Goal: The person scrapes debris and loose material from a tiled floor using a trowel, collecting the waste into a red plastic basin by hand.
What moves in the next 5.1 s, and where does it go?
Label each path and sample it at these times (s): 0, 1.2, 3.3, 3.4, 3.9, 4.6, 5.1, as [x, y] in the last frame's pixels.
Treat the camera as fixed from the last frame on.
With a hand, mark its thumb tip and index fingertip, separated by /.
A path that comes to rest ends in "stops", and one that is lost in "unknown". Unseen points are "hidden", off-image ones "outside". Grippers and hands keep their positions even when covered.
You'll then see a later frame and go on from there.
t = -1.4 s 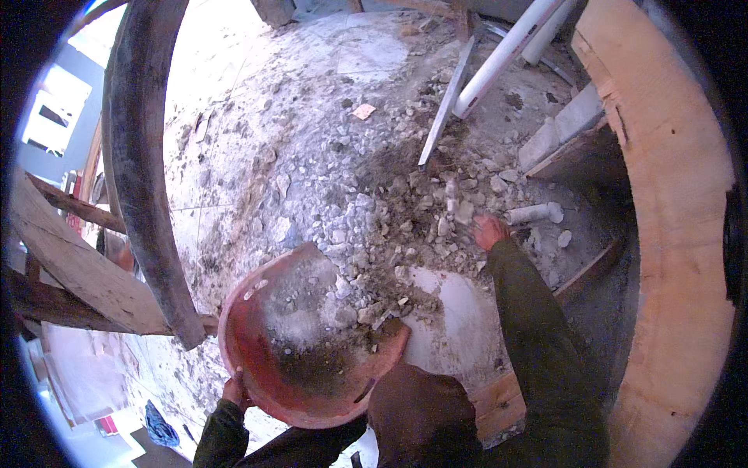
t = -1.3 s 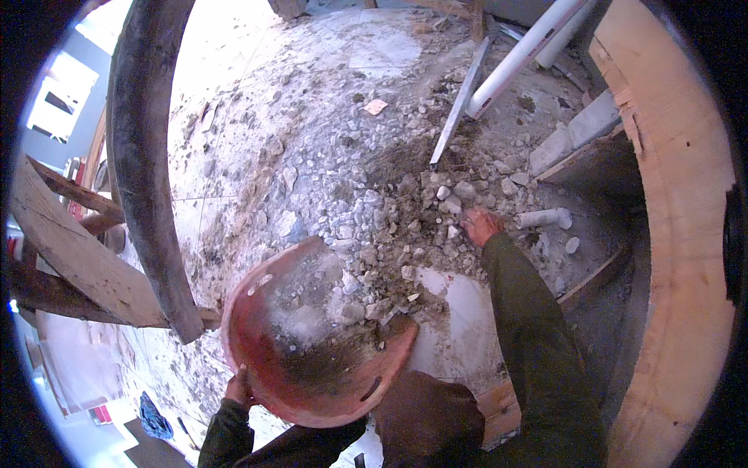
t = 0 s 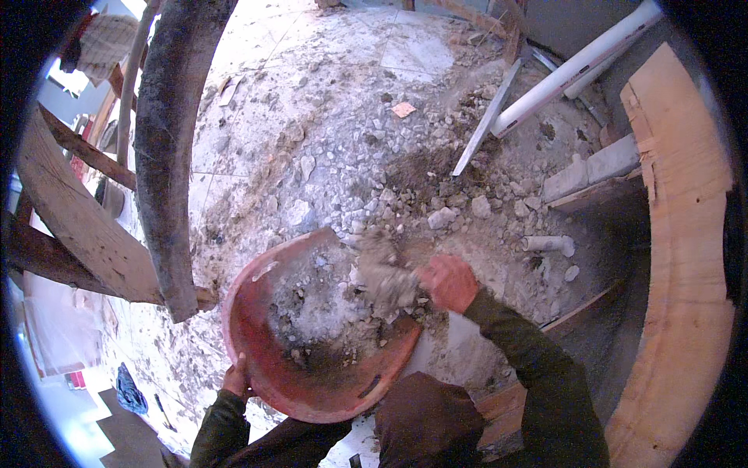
metal trowel: [392, 278] [387, 165] [472, 180] [449, 221] [549, 240] [558, 278] [542, 254]
short white pipe piece: [547, 243] [547, 243] [547, 243] [547, 243] [544, 248] [523, 328] [523, 328]
left hand: [241, 354]/[251, 360] [260, 365]/[273, 371] [251, 365]/[265, 364] [249, 366]/[263, 364] [250, 359]/[271, 356] [245, 359]/[268, 356] [244, 364]/[268, 358]
right hand: [432, 278]/[428, 268] [417, 166]/[419, 164] [493, 196]/[496, 195] [473, 234]/[475, 230] [559, 254]/[561, 250] [565, 289]/[570, 287] [559, 270]/[562, 267]

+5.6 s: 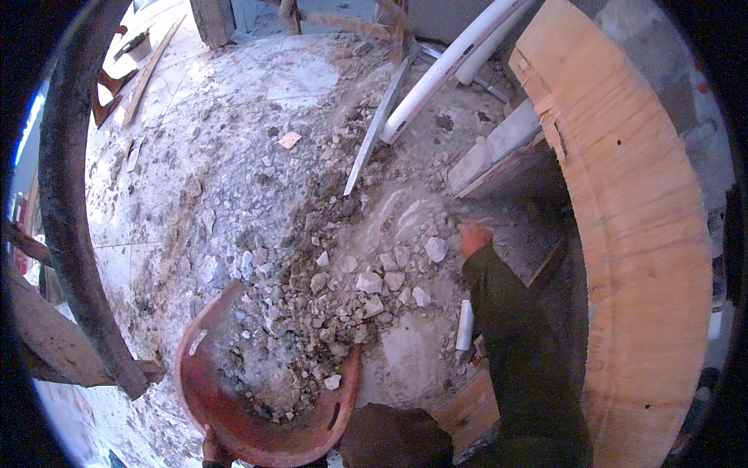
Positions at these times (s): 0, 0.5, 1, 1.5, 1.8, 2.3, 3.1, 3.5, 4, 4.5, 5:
red plastic basin: [267, 377] [266, 378] [268, 378] [271, 377] [268, 375] [262, 375] [261, 370] [261, 372] [260, 365] stops
metal trowel: [453, 228] [444, 228] [426, 186] [420, 208] [426, 223] [472, 243] [372, 277] [346, 289] [439, 283] [295, 340] [436, 332]
left hand: [207, 423]/[226, 416] [207, 424]/[226, 417] [209, 426]/[225, 418] [224, 432]/[219, 422] [216, 427]/[212, 418] [213, 425]/[209, 416] [211, 422]/[203, 410] [211, 418]/[204, 407] [204, 413]/[198, 400] [206, 413]/[200, 400] [196, 404]/[191, 390]
right hand: [474, 236]/[476, 234] [466, 230]/[469, 228] [435, 186]/[438, 186] [438, 213]/[439, 210] [431, 251]/[433, 245] [490, 252]/[497, 245] [391, 280]/[401, 269] [396, 292]/[400, 290] [454, 288]/[460, 279] [328, 343]/[334, 333] [452, 343]/[461, 336]

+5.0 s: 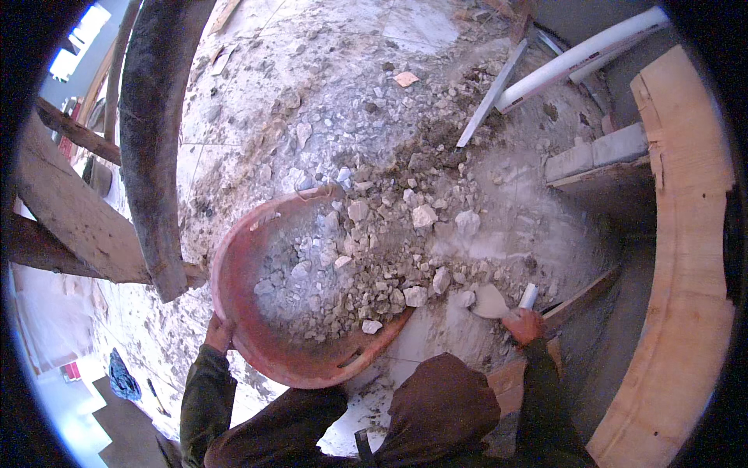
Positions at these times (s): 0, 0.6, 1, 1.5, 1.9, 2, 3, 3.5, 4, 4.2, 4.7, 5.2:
metal trowel: [491, 303] [434, 259] [346, 281] [506, 206] [421, 198] [415, 199] [415, 215] [432, 196] [390, 181] [358, 200] [465, 205] [340, 232]
right hand: [504, 317]/[512, 314] [451, 275]/[458, 268] [385, 290]/[395, 286] [522, 218]/[525, 218] [435, 201]/[438, 191] [432, 205]/[436, 196] [430, 218]/[437, 210] [458, 208]/[465, 202] [408, 183]/[415, 178] [382, 202]/[385, 193] [481, 210]/[488, 202] [381, 220]/[388, 211]

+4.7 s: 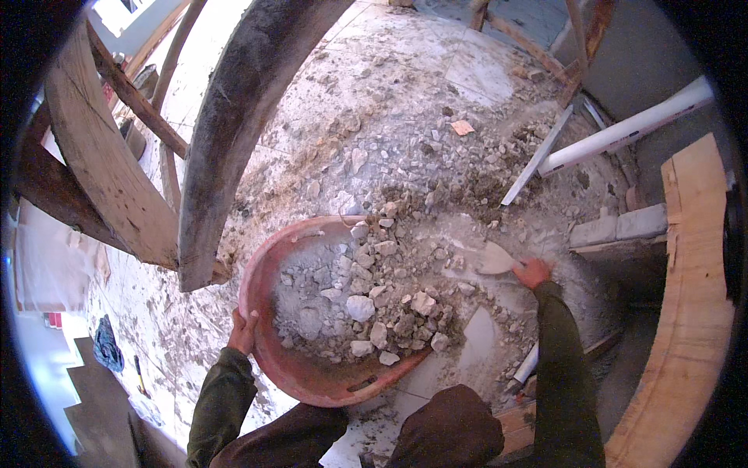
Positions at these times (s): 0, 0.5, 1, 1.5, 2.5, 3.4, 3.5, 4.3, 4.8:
metal trowel: [494, 260] [385, 266] [475, 282] [379, 275] [448, 305] [446, 268] [420, 261] [465, 272] [409, 270]
left hand: [252, 313]/[245, 306] [246, 313]/[239, 307] [249, 312]/[243, 304] [254, 327]/[250, 319] [263, 353]/[252, 332] stops
right hand: [508, 267]/[515, 260] [425, 263]/[432, 255] [486, 289]/[489, 284] [416, 279]/[426, 273] [463, 314]/[470, 307] [455, 282]/[464, 274] [438, 275]/[449, 268] [477, 283]/[484, 275] [446, 278]/[451, 268]

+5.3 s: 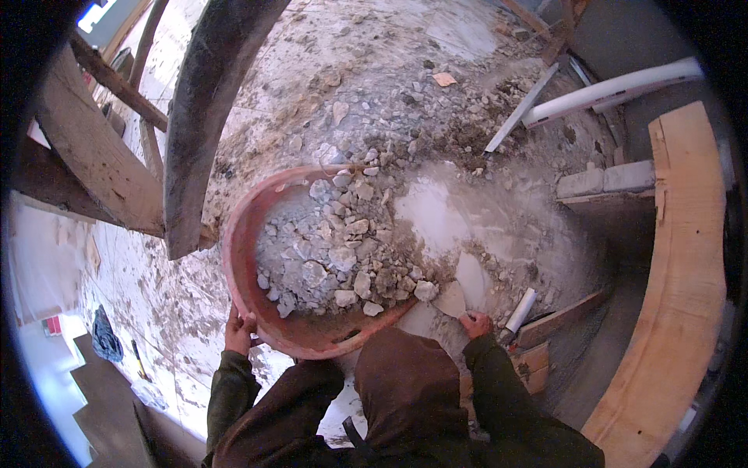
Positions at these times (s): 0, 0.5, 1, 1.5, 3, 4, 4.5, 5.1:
red plastic basin: [316, 263] [315, 263] [318, 262] [313, 263] [312, 258] [303, 256] stops
metal trowel: [451, 301] [451, 294] [421, 269] [405, 280] [493, 303] [498, 369] [555, 320] [555, 365]
narrow wooden plank: [563, 317] [563, 317] [563, 317] [563, 317] [563, 317] [563, 317] [586, 318] [583, 336]
left hand: [253, 315]/[238, 297] [250, 315]/[236, 298] [252, 315]/[238, 298] [251, 315]/[236, 299] [245, 314]/[231, 299] [236, 306]/[221, 294] stops
right hand: [464, 318]/[470, 314] [460, 310]/[466, 305] [434, 292]/[445, 286] [408, 295]/[415, 291] [490, 326]/[498, 320] [486, 386]/[482, 382] [533, 325]/[541, 335] [530, 365]/[533, 371]

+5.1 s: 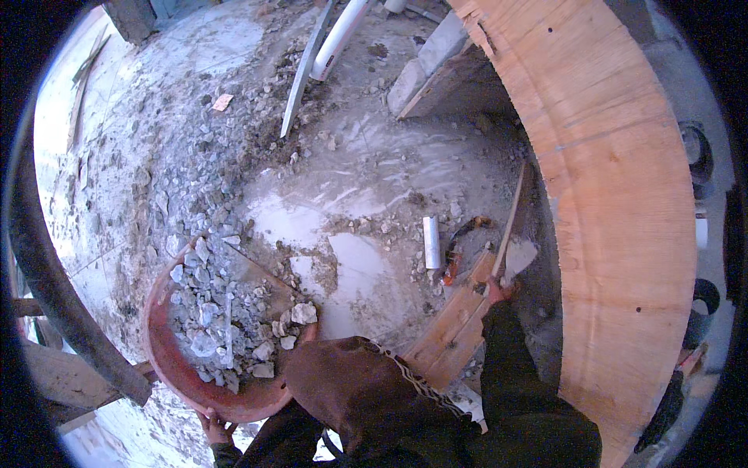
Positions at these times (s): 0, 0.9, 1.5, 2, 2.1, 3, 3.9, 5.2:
red plastic basin: [227, 332] [224, 332] [224, 334] [224, 332] [224, 332] [225, 332] [239, 322] [227, 334]
metal trowel: [518, 257] [428, 238] [503, 304] [459, 245] [473, 249] [443, 298] [478, 266] [458, 213]
short white pipe piece: [431, 242] [429, 256] [494, 313] stops
narrow wooden plank: [511, 225] [539, 265] stops
black and orange plastic wrapper: [457, 240] [457, 240] [457, 240] [465, 250] [464, 244] [520, 329] hidden hidden
right hand: [491, 275]/[501, 276] [418, 262]/[439, 257] [483, 314]/[495, 315] [442, 266]/[459, 265] [447, 270]/[459, 266] [445, 320]/[453, 310] [485, 286]/[492, 278] [473, 231]/[475, 220]

